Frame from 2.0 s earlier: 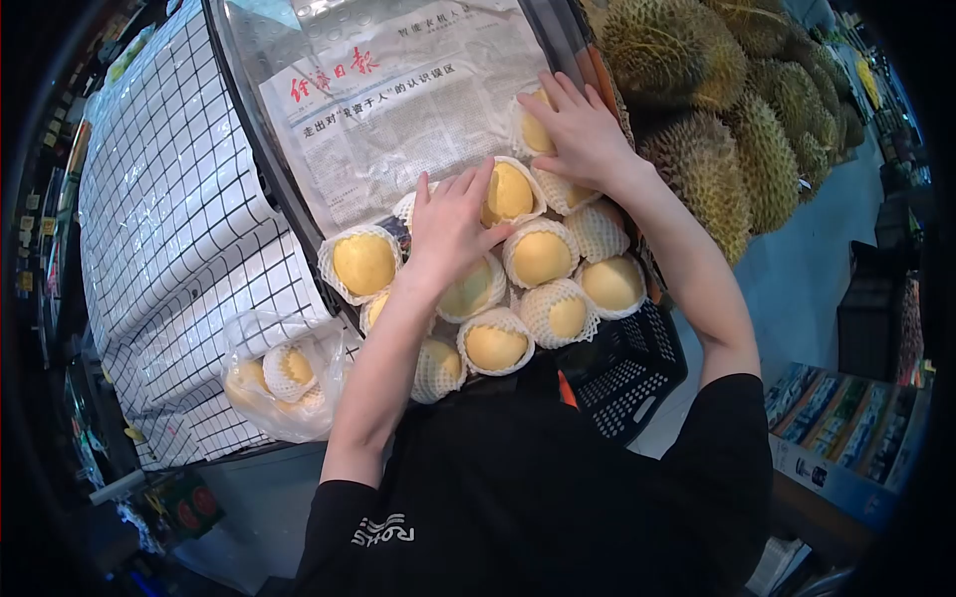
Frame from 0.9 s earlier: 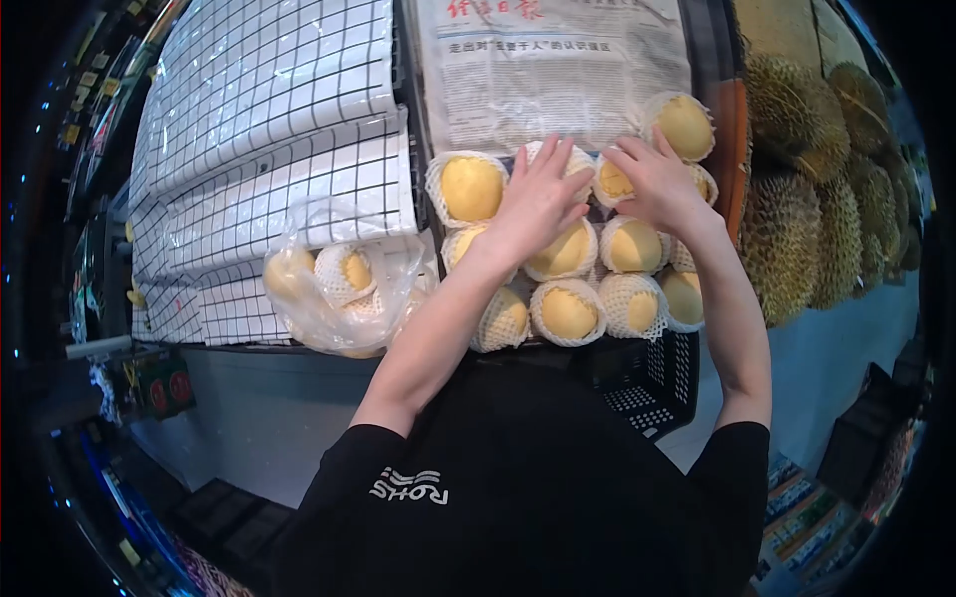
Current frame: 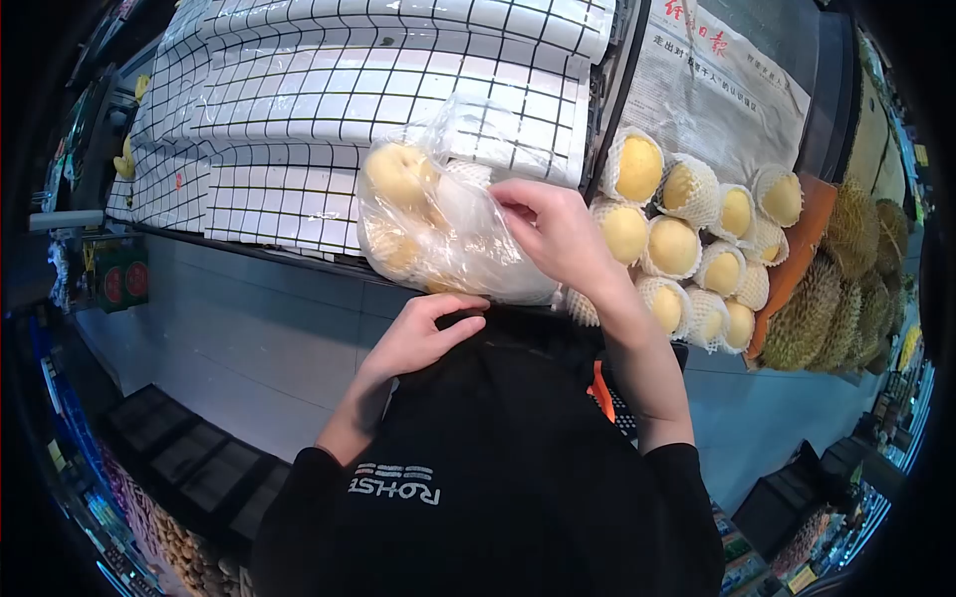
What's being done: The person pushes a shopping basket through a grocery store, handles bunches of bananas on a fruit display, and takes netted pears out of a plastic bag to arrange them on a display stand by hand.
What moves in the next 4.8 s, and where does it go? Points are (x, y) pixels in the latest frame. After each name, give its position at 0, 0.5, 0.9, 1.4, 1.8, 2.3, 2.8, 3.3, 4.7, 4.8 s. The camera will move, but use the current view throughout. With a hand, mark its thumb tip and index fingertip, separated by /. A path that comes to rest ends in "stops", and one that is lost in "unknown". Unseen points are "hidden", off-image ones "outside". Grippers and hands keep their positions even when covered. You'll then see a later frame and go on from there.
clear plastic bag of pears: (456, 216) (448, 211) (448, 210) (439, 207) (438, 209) (430, 208) (429, 199) (444, 177) stops
yellow pear in white foam net: (466, 191) (468, 191) (464, 191) (457, 191) (454, 192) (498, 198) (492, 202) (461, 203) (472, 274) (500, 280)
left hand: (481, 325)/(485, 305) (345, 210)/(346, 193) (397, 172)/(402, 159) (370, 173)/(399, 155) (356, 179)/(395, 164) (366, 168)/(397, 159) (360, 168)/(370, 147) (358, 211)/(386, 146) (426, 232)/(493, 206) (445, 270)/(505, 188)
right hand: (494, 214)/(494, 193) (441, 216)/(485, 177) (423, 210)/(487, 176) (418, 213)/(458, 170) (420, 213)/(456, 176) (517, 193)/(495, 165) (524, 200)/(501, 161) (441, 234)/(470, 152) (449, 331)/(508, 216) (468, 333)/(551, 217)

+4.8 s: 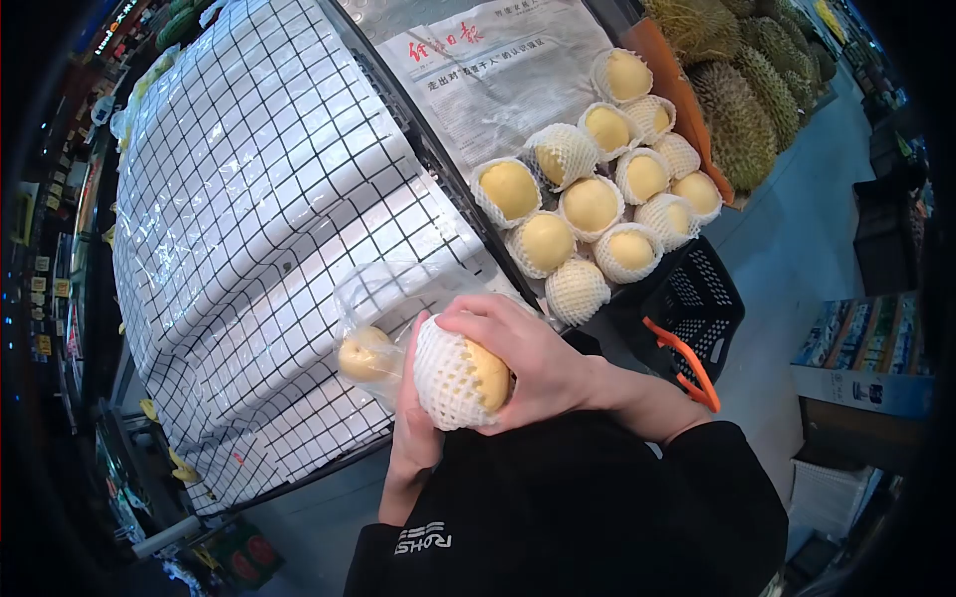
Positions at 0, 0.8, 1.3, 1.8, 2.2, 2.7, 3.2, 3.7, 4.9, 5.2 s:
clear plastic bag of pears: (388, 316) (388, 316) (388, 316) (388, 316) (388, 316) (388, 316) (388, 316) (413, 346) (407, 354) (404, 355)
yellow pear in white foam net: (463, 372) (565, 280) (559, 205) (467, 123) (469, 142) stops
yellow pear in white foam net: hidden hidden hidden hidden hidden hidden (384, 389) (409, 391) (402, 391) (398, 392)
left hand: (409, 405)/(420, 315) (563, 285)/(531, 248) (552, 227)/(526, 198) (554, 218)/(506, 186) (551, 223)/(506, 191) (573, 246)/(528, 203) (382, 422)/(384, 402) (373, 373)/(346, 358) (366, 380)/(356, 355) (359, 372)/(354, 350)
right hand: (473, 418)/(440, 322) (599, 306)/(557, 224) (584, 226)/(547, 163) (485, 137)/(444, 98) (489, 158)/(435, 110) (478, 162)/(445, 97) (441, 296)/(427, 289) (419, 358)/(408, 338) (413, 412)/(390, 364) (409, 417)/(388, 367)

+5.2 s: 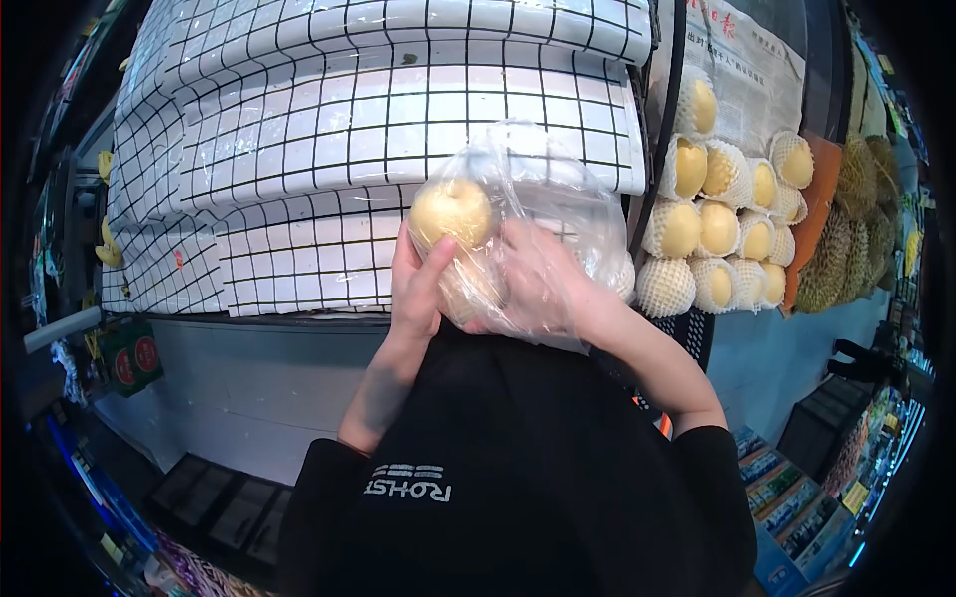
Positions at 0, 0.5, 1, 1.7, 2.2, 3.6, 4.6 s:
clear plastic bag of pears: (511, 246) (502, 255) (501, 254) (487, 261) (482, 260) (506, 278) (482, 256)
yellow pear in white foam net: (475, 284) (482, 292) (479, 288) (485, 298) (495, 282) (558, 239) (588, 249)
bare yellow pear: (451, 216) (448, 218) (445, 216) (429, 225) (424, 225) (460, 244) (443, 231)
left hand: (449, 236)/(438, 203) (442, 227)/(432, 189) (436, 229)/(437, 202) (399, 243)/(432, 210) (395, 241)/(423, 206) (480, 272)/(451, 215) (476, 267)/(427, 192)
right hand: (475, 321)/(482, 248) (475, 342)/(483, 235) (500, 304)/(495, 259) (494, 302)/(487, 270) (491, 306)/(501, 243) (606, 230)/(556, 193) (622, 258)/(606, 191)

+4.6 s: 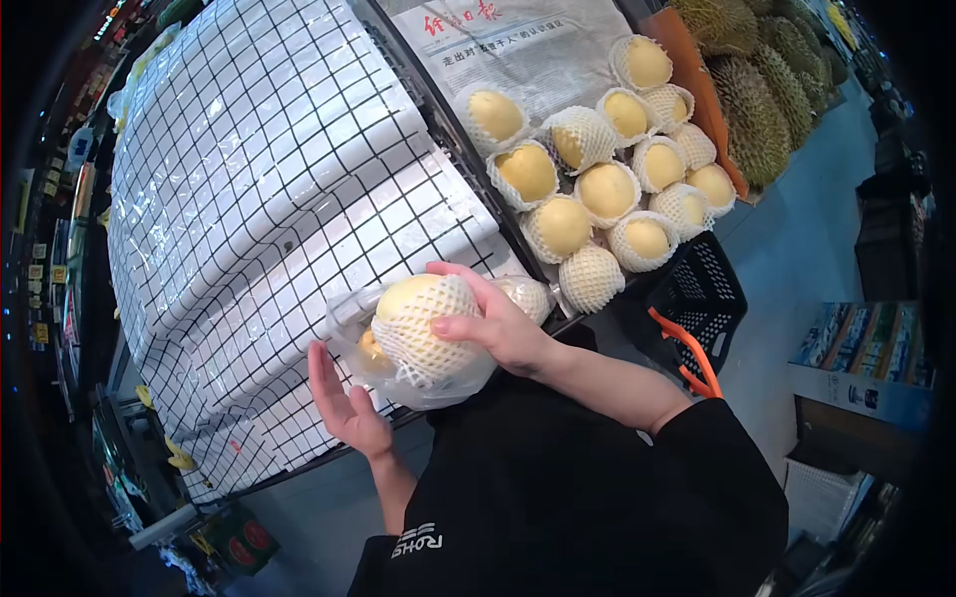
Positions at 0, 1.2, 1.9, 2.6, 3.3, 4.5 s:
yellow pear in white foam net: (427, 325) (586, 195) (612, 40) (608, 49) (609, 50) (603, 62)
left hand: (354, 382)/(311, 351) (567, 228)/(486, 202) (582, 66)/(540, 52) (592, 78)/(567, 58) (596, 85)/(566, 59) (599, 342)/(595, 296)
right hand: (438, 323)/(428, 268) (583, 260)/(544, 176) (609, 74)/(590, 17) (613, 85)/(583, 37) (603, 93)/(585, 36) (581, 233)/(570, 213)

